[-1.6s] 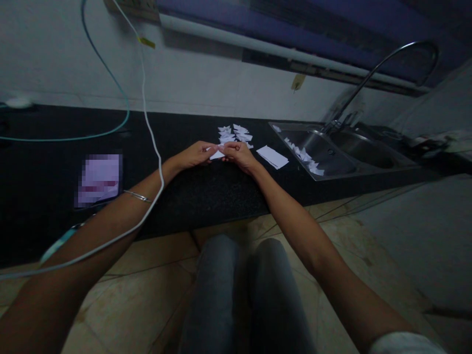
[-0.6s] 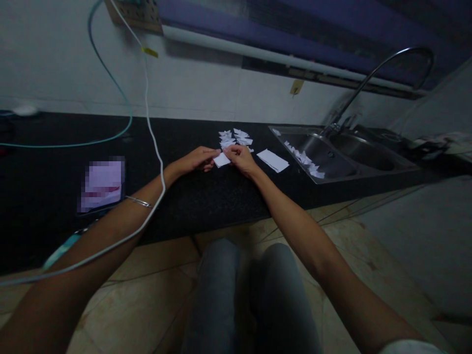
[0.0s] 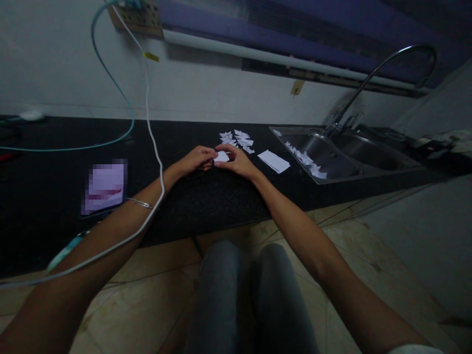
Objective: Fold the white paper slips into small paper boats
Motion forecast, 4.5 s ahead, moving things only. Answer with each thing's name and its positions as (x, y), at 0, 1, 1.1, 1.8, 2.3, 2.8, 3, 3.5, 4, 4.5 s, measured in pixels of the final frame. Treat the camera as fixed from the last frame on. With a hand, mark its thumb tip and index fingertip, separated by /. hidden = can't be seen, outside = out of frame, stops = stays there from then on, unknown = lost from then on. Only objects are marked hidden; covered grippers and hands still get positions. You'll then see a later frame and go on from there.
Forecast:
right hand: (215, 165)/(215, 151) (217, 155)/(217, 152) (218, 155)/(218, 154) (217, 161)/(218, 158) (219, 154)/(220, 158) (220, 151)/(223, 158) (220, 152)/(223, 158) (221, 154)/(224, 147) unknown

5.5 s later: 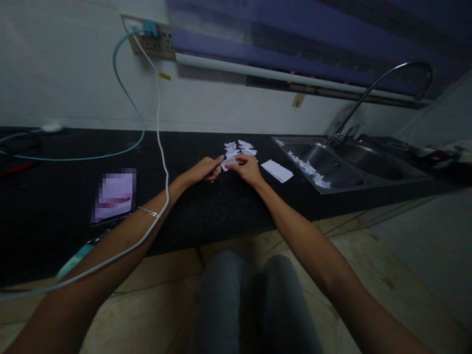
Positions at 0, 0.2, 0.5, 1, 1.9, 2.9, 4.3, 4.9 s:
left hand: (226, 157)/(217, 176) (227, 160)/(221, 172) (225, 161)/(219, 171) (226, 166)/(223, 174) (226, 165)/(224, 173) (226, 164)/(224, 173) (226, 159)/(220, 171) (224, 164)/(220, 172)
right hand: (226, 165)/(228, 162) (225, 167)/(225, 163) (231, 165)/(226, 155) (227, 166)/(228, 157) (228, 164)/(229, 161) (228, 164)/(228, 162) (223, 167)/(222, 166) (223, 165)/(227, 173)

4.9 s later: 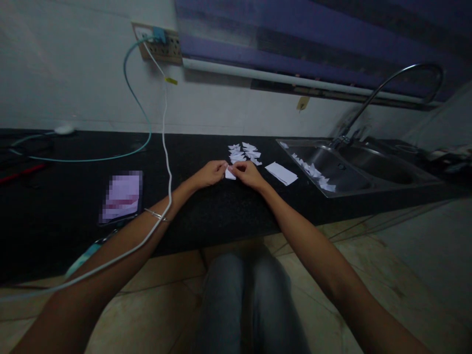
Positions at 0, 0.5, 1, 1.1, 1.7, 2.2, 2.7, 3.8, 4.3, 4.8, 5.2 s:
folded white paper slip: (230, 173) (233, 169) (231, 168) (231, 167) (228, 171) (233, 171) (229, 161) (224, 160) (222, 157) stops
left hand: (229, 167)/(224, 175) (231, 168)/(227, 175) (234, 168)/(227, 176) (234, 169)/(227, 175) (233, 172)/(230, 175) (234, 176)/(226, 183) (229, 165)/(227, 174) (227, 164)/(222, 173) (229, 162)/(225, 170) (227, 162)/(226, 167) (227, 159)/(227, 166)
right hand: (228, 168)/(231, 175) (232, 163)/(234, 170) (231, 167)/(232, 167) (231, 167)/(232, 167) (234, 167)/(234, 165) (232, 167)/(236, 163) (235, 162)/(231, 158) (229, 170)/(223, 162) (230, 170)/(220, 162) (233, 172)/(224, 152) (231, 172)/(224, 150)

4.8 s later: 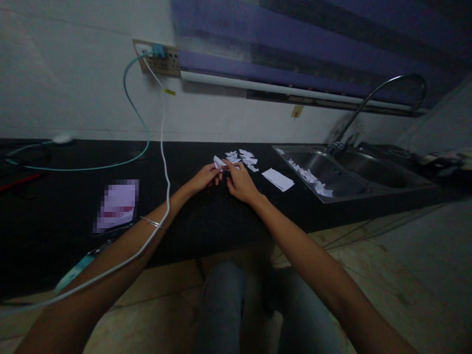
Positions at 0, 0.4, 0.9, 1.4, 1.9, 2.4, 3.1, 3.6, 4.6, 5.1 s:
left hand: (224, 169)/(223, 174) (224, 166)/(224, 173) (223, 163)/(221, 176) (229, 167)/(226, 178) (229, 169)/(227, 175) (224, 161)/(224, 175) (223, 165)/(223, 165) (220, 161)/(221, 162) (226, 166)/(224, 165) (225, 166)/(224, 160)
right hand: (229, 179)/(221, 159) (228, 179)/(221, 157) (234, 163)/(235, 156) (224, 172)/(226, 174) (225, 172)/(226, 175) (225, 174)/(225, 176) (229, 168)/(228, 171) (231, 165)/(229, 162) (233, 163)/(232, 165) (232, 165)/(236, 164)

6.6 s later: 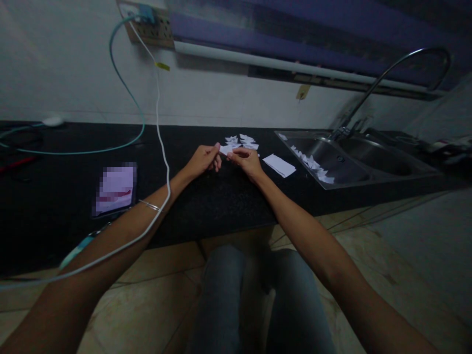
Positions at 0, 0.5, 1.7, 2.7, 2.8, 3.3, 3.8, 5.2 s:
folded white paper slip: (226, 150) (227, 154) (221, 156) (217, 160) (217, 160) (218, 167) stops
left hand: (224, 143)/(223, 163) (227, 151)/(224, 153) (223, 153)/(223, 156) (221, 163)/(220, 162) (221, 163)/(220, 162) (223, 166)/(222, 168) (224, 165)/(225, 162) (225, 166)/(224, 163)
right hand: (228, 153)/(228, 156) (223, 160)/(223, 159) (227, 159)/(227, 159) (227, 161)/(227, 165) (227, 160)/(226, 166) (228, 164)/(226, 163) (229, 161)/(227, 161) (226, 165)/(227, 162)

